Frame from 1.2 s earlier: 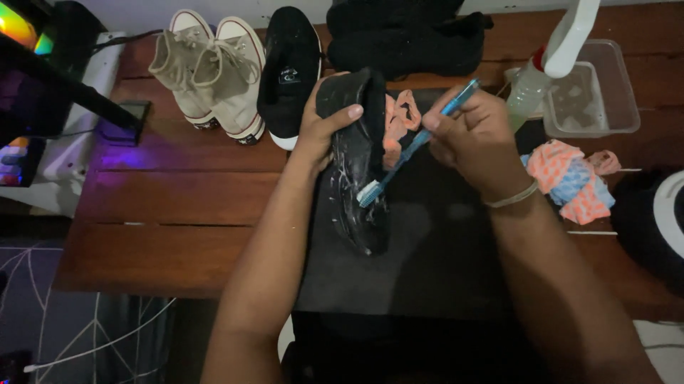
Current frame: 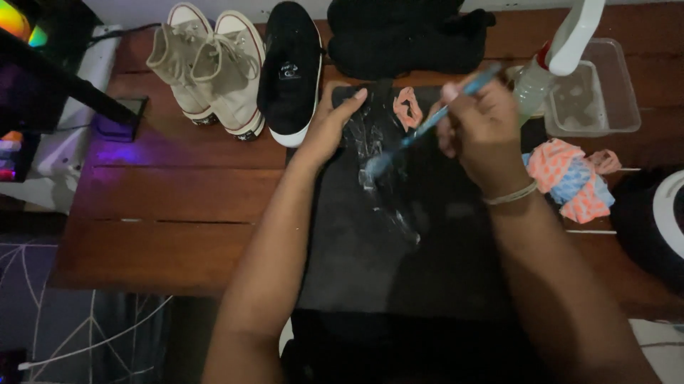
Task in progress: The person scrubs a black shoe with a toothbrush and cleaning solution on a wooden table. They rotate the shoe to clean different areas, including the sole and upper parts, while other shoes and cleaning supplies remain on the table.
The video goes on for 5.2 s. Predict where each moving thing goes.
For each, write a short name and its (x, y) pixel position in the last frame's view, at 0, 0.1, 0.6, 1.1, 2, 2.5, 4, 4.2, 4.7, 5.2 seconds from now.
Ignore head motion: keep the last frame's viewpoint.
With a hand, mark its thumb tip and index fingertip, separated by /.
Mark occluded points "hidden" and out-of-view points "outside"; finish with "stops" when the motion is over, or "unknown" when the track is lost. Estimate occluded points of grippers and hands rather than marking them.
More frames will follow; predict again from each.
soapy black shoe: (382, 160) (381, 160) (381, 160) (382, 159) (381, 160) (380, 161) (376, 172) (376, 171) (374, 170) (371, 173)
blue toothbrush: (427, 124) (425, 131) (422, 131) (423, 158) (426, 154) (418, 152) (427, 135) (436, 115) (453, 123) (433, 144)
left hand: (368, 90)/(356, 91) (368, 91)/(357, 91) (366, 90)/(356, 93) (368, 89)/(358, 91) (361, 90)/(359, 93) (360, 89)/(357, 92) (336, 92)/(364, 81) (337, 93)/(365, 80) (342, 89)/(366, 82) (343, 95)/(364, 82)
right hand: (451, 89)/(448, 102) (444, 94)/(442, 108) (439, 94)/(439, 111) (421, 112)/(428, 134) (425, 121)/(436, 133) (416, 120)/(435, 138) (435, 117)/(454, 129) (457, 90)/(478, 112) (468, 102)/(486, 117) (443, 118)/(468, 132)

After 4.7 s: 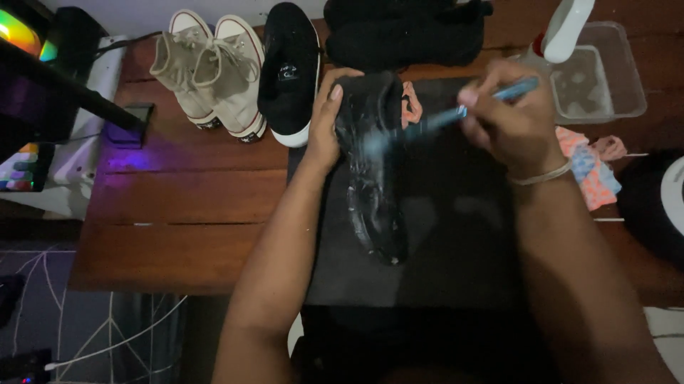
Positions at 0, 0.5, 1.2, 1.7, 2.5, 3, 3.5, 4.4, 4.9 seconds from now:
soapy black shoe: (373, 165) (370, 168) (376, 166) (371, 168) (355, 173) (355, 175) (363, 155) (362, 155) (358, 156)
blue toothbrush: (449, 115) (431, 136) (442, 109) (416, 137) (394, 163) (398, 156) (406, 140) (418, 143) (430, 151)
left hand: (338, 87)/(362, 79) (339, 93)/(360, 78) (345, 94)/(364, 79) (345, 94)/(359, 69) (336, 104)/(349, 75) (335, 130)/(357, 82) (331, 116)/(338, 69) (336, 104)/(332, 75) (334, 99)/(334, 64)
right hand: (463, 94)/(481, 107) (440, 110)/(465, 123) (455, 87)/(473, 103) (426, 137)/(440, 125) (404, 157)/(399, 155) (410, 148)/(409, 149) (423, 131)/(415, 131) (432, 140)/(433, 135) (442, 138)/(454, 145)

